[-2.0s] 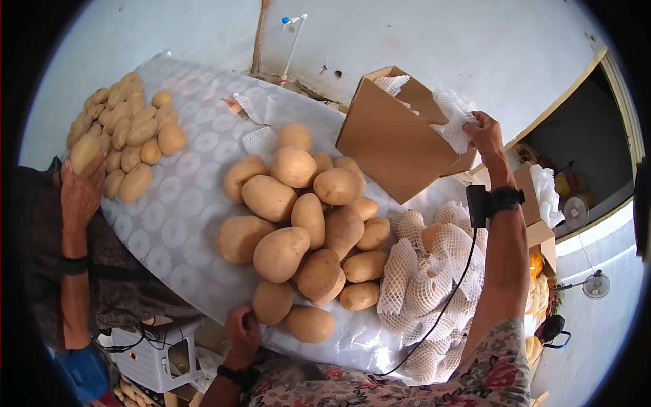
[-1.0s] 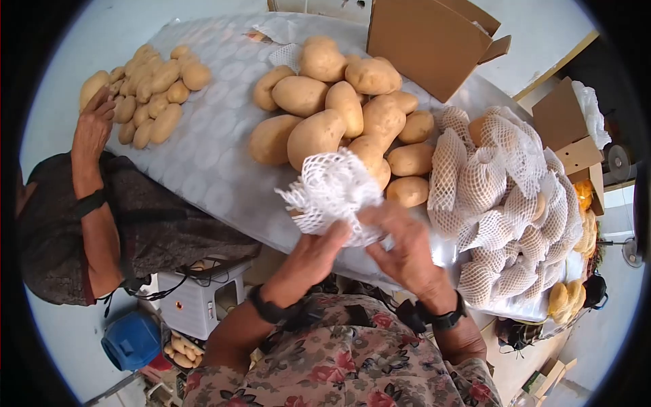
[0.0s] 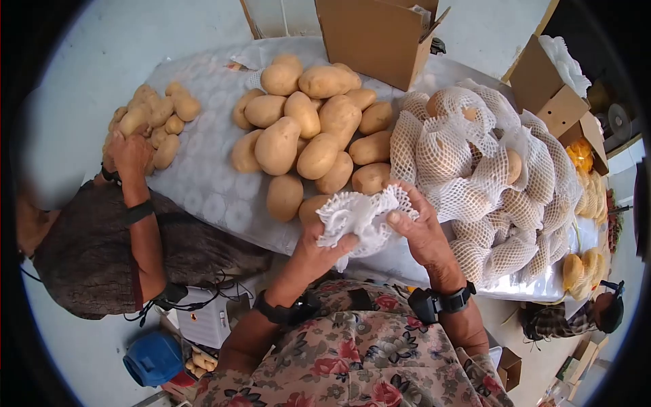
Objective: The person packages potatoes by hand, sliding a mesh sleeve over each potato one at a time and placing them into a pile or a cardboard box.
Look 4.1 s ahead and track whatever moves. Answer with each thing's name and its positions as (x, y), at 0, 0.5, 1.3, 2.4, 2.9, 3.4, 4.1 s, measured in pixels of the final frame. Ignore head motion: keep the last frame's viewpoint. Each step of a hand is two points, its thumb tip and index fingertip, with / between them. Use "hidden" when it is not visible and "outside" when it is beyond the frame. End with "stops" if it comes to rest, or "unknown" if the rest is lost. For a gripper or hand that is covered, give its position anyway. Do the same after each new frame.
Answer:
white foam mesh sleeve: (378, 214) (397, 217) (322, 255) (286, 256) (296, 243) (327, 222) (346, 200)
white foam mesh sleeve: (344, 219) (309, 243) (295, 278) (266, 284) (276, 275) (294, 260) (320, 239)
rounded potato: (313, 210) (313, 210) (313, 210) (316, 218) (331, 219) (346, 267) (362, 212)
left hand: (350, 239)/(348, 207) (326, 255)/(335, 237) (300, 275)/(303, 256) (260, 257)/(261, 253) (273, 248)/(267, 243) (320, 231)/(313, 215) (327, 238)/(318, 231)
right hand: (391, 206)/(389, 192) (415, 209)/(418, 199) (339, 253)/(344, 234) (315, 224)/(338, 195) (326, 240)/(342, 199) (356, 296)/(359, 211) (353, 231)/(380, 192)

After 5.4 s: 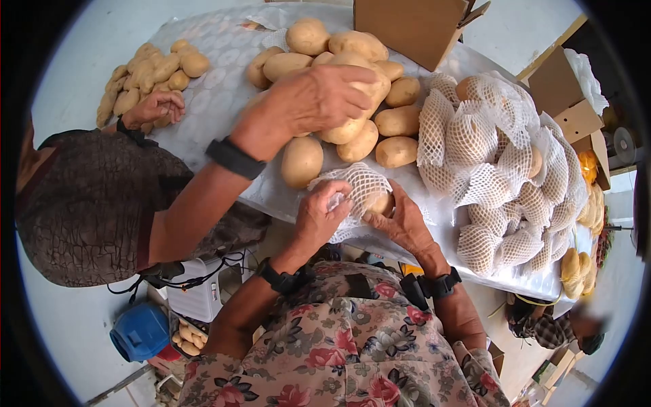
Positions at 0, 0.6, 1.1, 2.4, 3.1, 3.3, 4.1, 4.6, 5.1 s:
white foam mesh sleeve: (358, 189) (370, 185) (365, 188) (357, 185) (365, 190) (366, 189) (362, 189) (425, 192) (594, 159)
white foam mesh sleeve: (344, 230) hidden hidden hidden hidden hidden (355, 240) (398, 250) (366, 235)
rounded potato: (368, 197) (377, 195) (372, 199) (371, 199) (373, 200) (372, 195) (365, 192) (424, 194) (594, 163)
left hand: (350, 202)/(348, 190) (364, 206)/(364, 182) (369, 215)/(375, 193) (368, 224)/(377, 193) (371, 222)/(381, 201) (371, 228)/(375, 207) (361, 210)/(356, 176) (413, 229)/(401, 168) (376, 210)/(378, 195)
right hand: (365, 217)/(387, 183) (386, 218)/(404, 193) (372, 226)/(382, 198) (393, 207)/(393, 199) (402, 217)/(406, 202) (396, 212)/(400, 200) (369, 225)/(386, 182) (417, 236)/(437, 171) (581, 173)/(603, 159)

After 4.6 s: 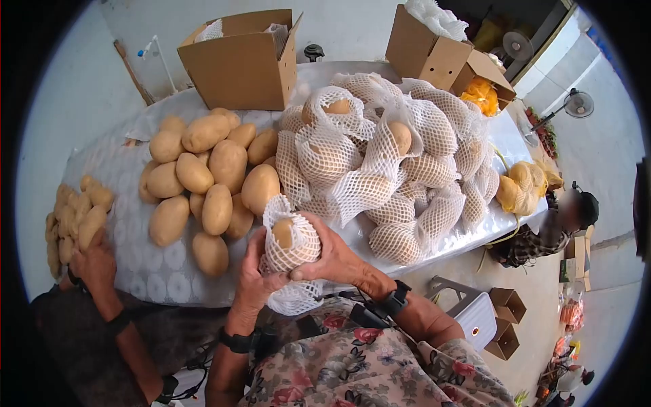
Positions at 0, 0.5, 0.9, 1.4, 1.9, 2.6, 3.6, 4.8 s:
white foam mesh sleeve: (290, 238) (455, 90) (431, 72) (416, 92) hidden hidden hidden hidden
white foam mesh sleeve: (295, 296) (278, 291) (276, 286) (277, 283) (274, 283) (262, 266) (266, 256) (243, 246)
rounded potato: (290, 240) (457, 94) (433, 75) (419, 94) hidden hidden hidden hidden
oval potato: (260, 189) (260, 189) (260, 189) (260, 189) (260, 189) (255, 193) (319, 237) (295, 267)
left hand: (291, 276)/(268, 226) (275, 267)/(272, 253) (264, 264)/(262, 259) (263, 262)/(262, 258) (260, 262)/(258, 259) (237, 240)/(239, 233) (248, 242)/(249, 236) (236, 258)/(245, 242)
right hand: (293, 281)/(297, 212) (445, 116)/(469, 81) (431, 88)/(438, 57) (415, 103)/(417, 81) (396, 73)/(395, 52) (257, 202)/(250, 160) (315, 229)/(291, 212) (282, 271)/(270, 249)

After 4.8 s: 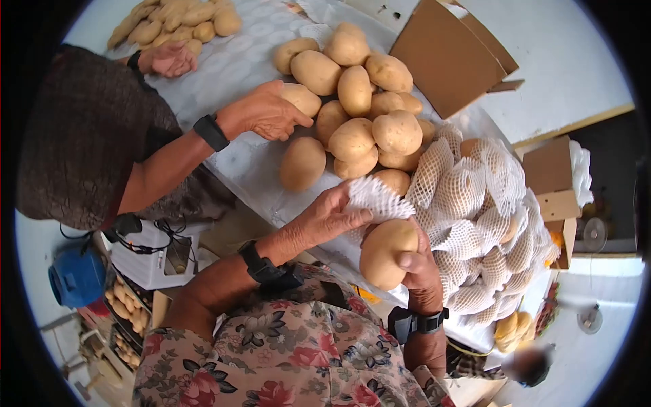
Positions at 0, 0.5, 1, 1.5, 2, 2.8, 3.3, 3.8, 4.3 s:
white foam mesh sleeve: (377, 200) (358, 206) (361, 213) (361, 213) (376, 215) (379, 192) (386, 213) (391, 218) (390, 228)
oval potato: (389, 252) (405, 239) (386, 257) (384, 255) (369, 296) (359, 243) (352, 233) (368, 222) (370, 233)
left hand: (368, 207)/(374, 197) (352, 223)/(361, 212) (351, 218)/(350, 196) (346, 241)/(346, 233) (362, 228)/(358, 219) (362, 242)/(368, 210) (357, 233)/(356, 200) (364, 240)/(363, 208) (352, 258)/(362, 234)
right hand: (401, 255)/(385, 222) (414, 236)/(401, 207) (378, 258)/(394, 229) (379, 255)/(399, 234) (377, 311)/(368, 256) (383, 245)/(394, 218) (365, 274)/(372, 262) (377, 246)/(387, 235) (368, 251)/(383, 228)

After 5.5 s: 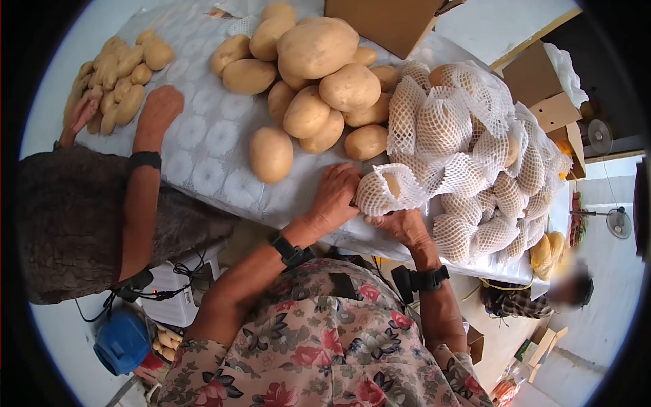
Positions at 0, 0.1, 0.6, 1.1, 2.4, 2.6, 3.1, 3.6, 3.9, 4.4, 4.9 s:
white foam mesh sleeve: (389, 189) (391, 186) (405, 180) (367, 173) (542, 214) (556, 234) (549, 218) (579, 186) (560, 170) (548, 172) hidden
oval potato: (379, 191) (382, 192) (402, 184) (365, 176) (540, 216) (556, 235) (549, 219) (578, 189) (560, 172) (548, 174) hidden
left hand: (361, 202)/(364, 176) (363, 201)/(364, 183) (369, 200)/(357, 153) (369, 211)/(364, 164) (340, 203)/(347, 194) (343, 203)/(349, 198) (346, 200)/(351, 195) (344, 201)/(351, 196) (345, 203)/(348, 195) (350, 210)/(350, 195) (357, 202)/(356, 190)
right hand: (364, 223)/(383, 181) (366, 227)/(380, 183) (390, 216)/(382, 186) (355, 219)/(387, 163) (526, 225)/(530, 207) (554, 236)/(559, 227) (545, 225)/(548, 216) (568, 195)/(583, 196) (555, 182)/(566, 179) (559, 182)/(554, 180) (496, 35)/(493, 12)

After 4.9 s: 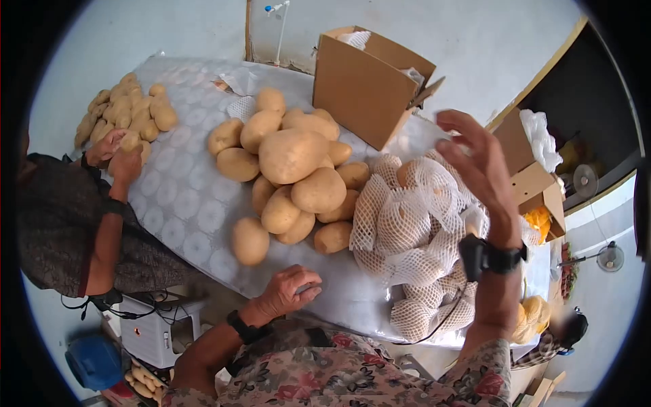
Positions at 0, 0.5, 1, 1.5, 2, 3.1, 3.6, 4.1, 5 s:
large long potato: (293, 155) (291, 154) (303, 265) (323, 276) (324, 276) (324, 275) (324, 274) (324, 274) (308, 285)
open cardboard box: (370, 88) (370, 88) (370, 88) (369, 85) (371, 95) (386, 97) (380, 96) (373, 102) (373, 102)
white foam mesh sleeve: hidden hidden hidden hidden hidden (413, 98) (436, 67) (440, 58) (302, 246)
left hand: (317, 290)/(317, 281) (284, 166)/(261, 135) (289, 294)/(291, 235) (303, 286)/(305, 254) (302, 284)/(300, 253) (300, 281)/(299, 251) (301, 280)/(300, 252) (301, 278)/(298, 251) (289, 256)/(293, 246)
right hand: (440, 145)/(443, 117) (305, 133)/(316, 132) (292, 256)/(287, 218) (400, 82)/(413, 57) (389, 82)/(391, 84) (397, 94)/(400, 91) (438, 71)/(438, 68) (447, 65)/(438, 55) (320, 281)/(324, 253)

